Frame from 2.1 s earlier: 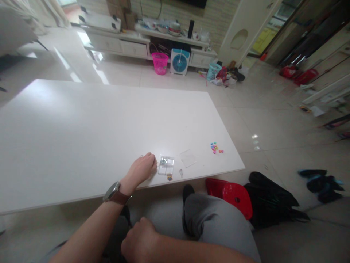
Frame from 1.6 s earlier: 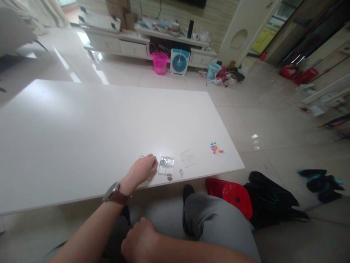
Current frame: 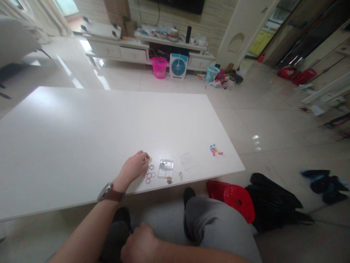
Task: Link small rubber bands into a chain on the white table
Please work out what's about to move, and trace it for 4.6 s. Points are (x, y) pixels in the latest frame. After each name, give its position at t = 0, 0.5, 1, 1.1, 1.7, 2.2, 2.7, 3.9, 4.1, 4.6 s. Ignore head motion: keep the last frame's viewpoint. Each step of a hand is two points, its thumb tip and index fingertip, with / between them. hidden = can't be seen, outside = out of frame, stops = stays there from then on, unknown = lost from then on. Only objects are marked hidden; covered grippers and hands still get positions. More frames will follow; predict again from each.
bunch of yellow rubber bands: (149, 159) (150, 160) (149, 160) (149, 160) (151, 161) (154, 162) hidden hidden (162, 168) (161, 169)
left hand: (146, 160)/(148, 161) (148, 160)/(149, 162) (148, 160)/(148, 162) (148, 161)/(149, 161) (148, 162)/(146, 166) (155, 162)/(153, 166) (161, 166)/(159, 169) (161, 168)/(160, 171) (162, 168)/(160, 171) (162, 169)/(158, 173)

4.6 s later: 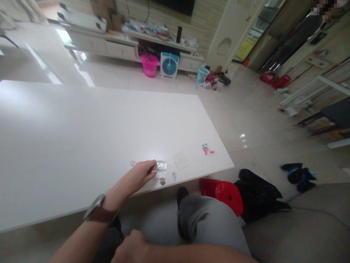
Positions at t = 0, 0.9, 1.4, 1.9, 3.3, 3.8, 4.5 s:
bunch of yellow rubber bands: (154, 171) (153, 173) (152, 173) (142, 162) (139, 161) (145, 162) (148, 162)
left hand: (156, 171)/(151, 175) (157, 171)/(150, 178) (157, 169)/(150, 175) (146, 160)/(142, 161) (142, 158)/(139, 150) (144, 161)/(143, 162) (149, 162)/(146, 165)
right hand: outside outside outside (128, 224)/(134, 223) (142, 167)/(142, 165) (147, 165)/(143, 165) (152, 161)/(149, 163)

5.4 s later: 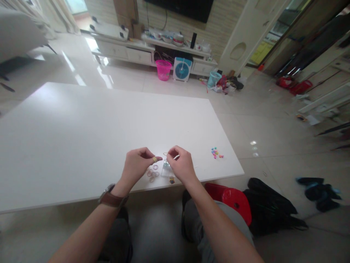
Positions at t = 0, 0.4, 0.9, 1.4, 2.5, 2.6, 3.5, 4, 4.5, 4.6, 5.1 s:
bunch of yellow rubber bands: (155, 159) (155, 159) (155, 158) (158, 160) (160, 164) (160, 164) (159, 162) (161, 161) (160, 161) (159, 161) (163, 162)
left hand: (162, 157)/(154, 161) (159, 159)/(159, 159) (157, 158)/(159, 158) (160, 161)/(159, 162) (161, 163)/(163, 165) (161, 163)/(162, 165) (161, 162)/(161, 163) (162, 161)/(161, 162) (161, 161)/(161, 163) stops
right hand: (169, 155)/(168, 157) (172, 165)/(170, 167) (177, 169)/(174, 172) (163, 160)/(162, 162) (176, 170)/(171, 171) (175, 171)/(171, 172) (159, 162)/(160, 162) (175, 163)/(172, 165) (167, 161)/(167, 165) (162, 160)/(163, 164) (165, 163)/(163, 162)

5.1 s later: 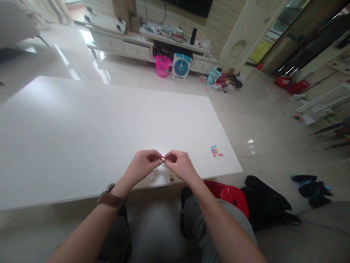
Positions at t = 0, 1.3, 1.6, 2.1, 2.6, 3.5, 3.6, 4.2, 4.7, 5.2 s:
left hand: (164, 161)/(164, 162) (161, 161)/(162, 163) (162, 161)/(163, 162) (162, 161)/(161, 161) (161, 158)/(162, 159) (147, 159)/(150, 157) (145, 160)/(148, 157) (144, 160)/(146, 160) (145, 160)/(144, 165) (147, 170)/(147, 172)
right hand: (165, 161)/(163, 160) (160, 162)/(162, 162) (161, 161)/(162, 160) (175, 166)/(170, 167) unknown

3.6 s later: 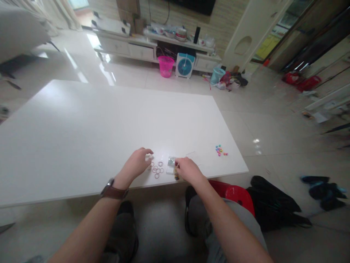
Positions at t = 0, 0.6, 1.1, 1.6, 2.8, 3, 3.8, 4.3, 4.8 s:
left hand: (151, 159)/(153, 156) (150, 159)/(152, 159) (151, 158)/(149, 163) (152, 168)/(152, 171) (159, 170)/(159, 173) (159, 169)/(159, 173) (156, 175)/(155, 177) (163, 174)/(162, 177) (174, 164)/(172, 169)
right hand: (179, 167)/(176, 169) (178, 167)/(174, 166) (176, 167)/(175, 167) (175, 168)/(175, 169) (175, 169)/(175, 170) (175, 169)/(175, 169) (175, 169)/(175, 170) (178, 167)/(176, 167) (172, 163)/(168, 163)

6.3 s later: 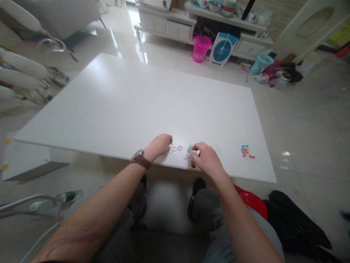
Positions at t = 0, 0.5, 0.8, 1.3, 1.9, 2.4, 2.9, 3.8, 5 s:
left hand: (167, 146)/(171, 145) (164, 147)/(169, 146) (168, 146)/(173, 142) (185, 150)/(187, 144) (168, 149)/(169, 150) (167, 149)/(167, 151) (166, 150)/(167, 152) (172, 148)/(171, 151) (178, 146)/(174, 149)

